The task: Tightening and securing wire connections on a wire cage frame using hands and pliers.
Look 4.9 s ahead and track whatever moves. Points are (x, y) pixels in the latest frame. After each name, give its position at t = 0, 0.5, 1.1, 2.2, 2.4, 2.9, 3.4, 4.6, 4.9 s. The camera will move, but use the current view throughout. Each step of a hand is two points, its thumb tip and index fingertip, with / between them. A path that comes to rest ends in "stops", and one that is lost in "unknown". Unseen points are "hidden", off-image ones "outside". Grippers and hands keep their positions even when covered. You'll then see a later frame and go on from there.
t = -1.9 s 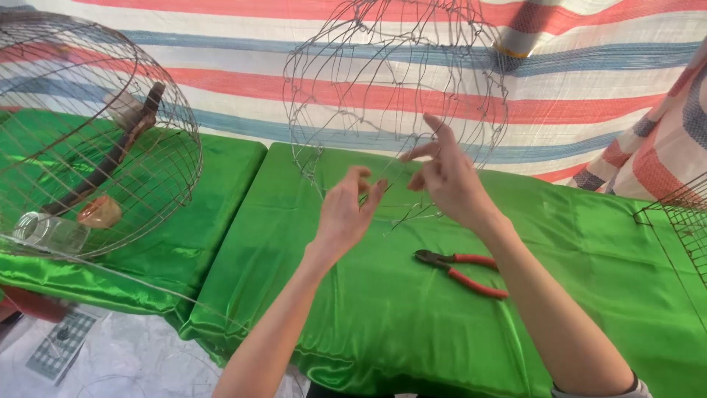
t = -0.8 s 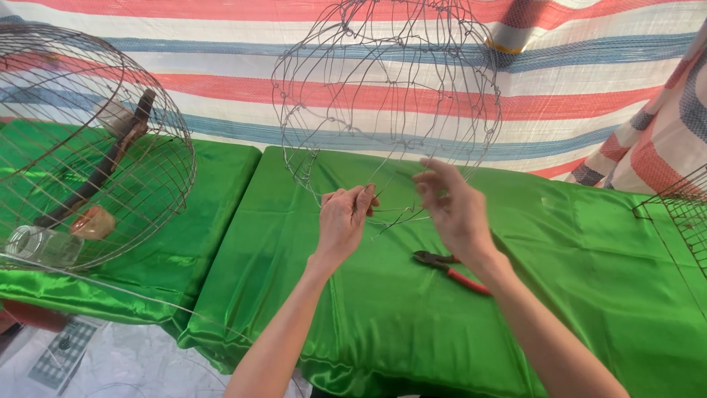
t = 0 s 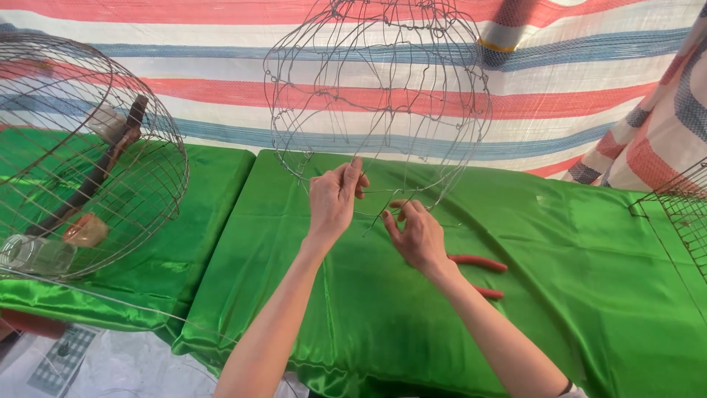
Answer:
left hand: (358, 159)/(369, 191) (360, 185)/(356, 171) (363, 229)/(371, 226) (369, 240)/(369, 233) (383, 232)/(384, 232) (387, 226)/(383, 224) stops
right hand: (385, 214)/(391, 206) (388, 219)/(390, 220) (382, 225)/(379, 225) (399, 223)/(393, 223) (395, 222)/(390, 224) (392, 225)/(389, 225) (388, 226)/(389, 225) (399, 220)/(395, 205) (405, 222)/(399, 212)

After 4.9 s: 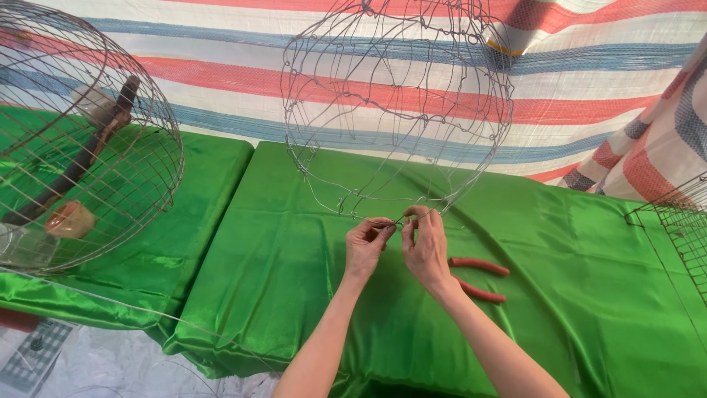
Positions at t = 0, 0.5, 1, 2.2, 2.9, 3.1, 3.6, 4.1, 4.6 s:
left hand: (398, 228)/(393, 223) (400, 227)/(395, 224) (398, 226)/(395, 223) (399, 228)/(393, 225) (384, 224)/(396, 235) (387, 228)/(399, 242) (389, 227)/(395, 236) stops
right hand: (413, 223)/(407, 213) (419, 221)/(412, 214) (417, 221)/(410, 213) (395, 228)/(396, 223) (400, 223)/(401, 222) (401, 224)/(401, 224) stops

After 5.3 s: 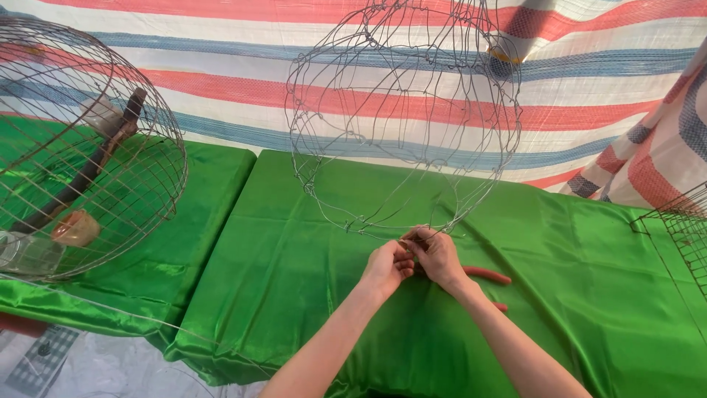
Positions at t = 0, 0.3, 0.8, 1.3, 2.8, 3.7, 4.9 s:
left hand: (406, 248)/(403, 252) (397, 227)/(406, 250) (396, 236)/(406, 245) (394, 234)/(409, 231) (398, 235)/(394, 233) (397, 237)/(403, 241) (389, 232)/(399, 231)
right hand: (406, 243)/(402, 241) (403, 245)/(400, 243) (402, 240)/(401, 240) (402, 245)/(403, 234) (410, 245)/(404, 230) (403, 250)/(398, 232) (416, 258)/(412, 231)

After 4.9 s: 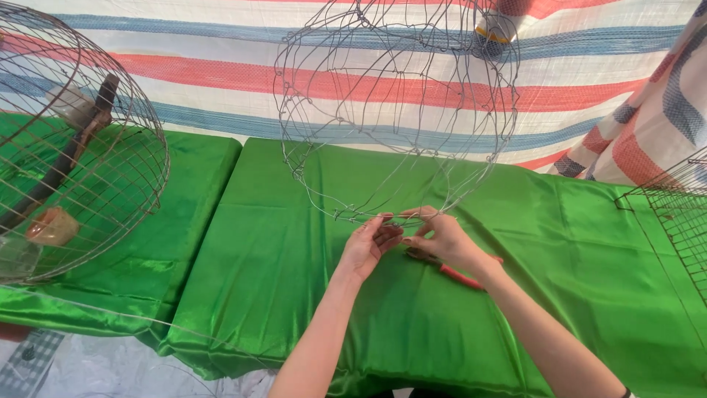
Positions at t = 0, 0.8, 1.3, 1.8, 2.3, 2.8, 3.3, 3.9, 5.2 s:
left hand: (380, 217)/(390, 216) (360, 216)/(354, 197) (364, 224)/(364, 220) (370, 234)/(367, 227) (361, 225)/(363, 224) (355, 213)/(361, 208) (350, 219)/(357, 214) (350, 226)/(357, 220) (350, 237)/(361, 227)
right hand: (407, 242)/(403, 215) (420, 223)/(414, 218) (427, 223)/(423, 214) (443, 255)/(439, 250) (382, 231)/(388, 222) (372, 235)/(392, 193) (448, 217)/(449, 197) (493, 138)/(469, 124) (504, 209)/(502, 198)

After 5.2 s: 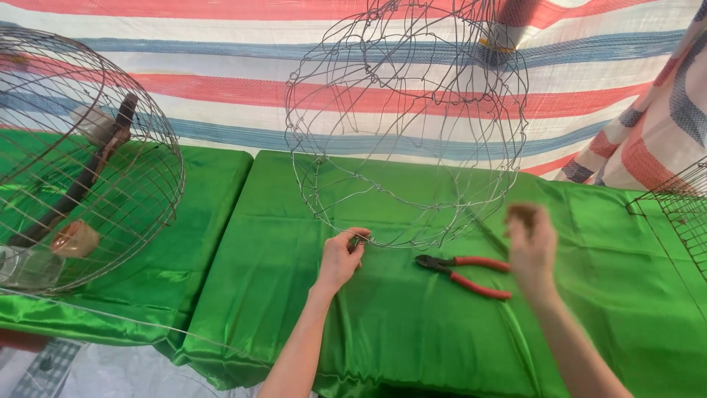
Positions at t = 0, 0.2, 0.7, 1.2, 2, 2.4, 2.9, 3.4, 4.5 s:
left hand: (360, 246)/(370, 236) (363, 248)/(369, 233) (362, 250)/(370, 238) (361, 244)/(370, 238) (361, 237)/(361, 239) (367, 223)/(368, 231) (371, 234)/(370, 230) (381, 243)/(378, 228) (382, 243)/(383, 229)
right hand: (514, 218)/(512, 207) (458, 277)/(450, 268) (441, 268)/(435, 257) (388, 255)/(385, 235) (385, 237)/(379, 229) (383, 236)/(378, 231) (385, 238)/(378, 234) (384, 239)/(376, 236) (430, 232)/(465, 200)

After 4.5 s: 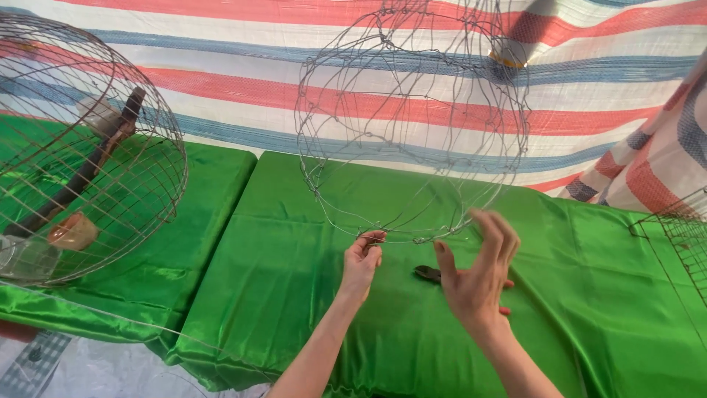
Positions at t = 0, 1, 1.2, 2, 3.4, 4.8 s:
left hand: (384, 250)/(386, 236) (385, 227)/(389, 227) (384, 228)/(391, 223) (377, 224)/(387, 223) (371, 229)/(384, 224) (370, 227)/(384, 224)
right hand: (436, 242)/(473, 212) (405, 221)/(459, 185) (404, 223)/(461, 188) (422, 225)/(430, 219) (420, 226)/(430, 211) (469, 246)/(468, 235)

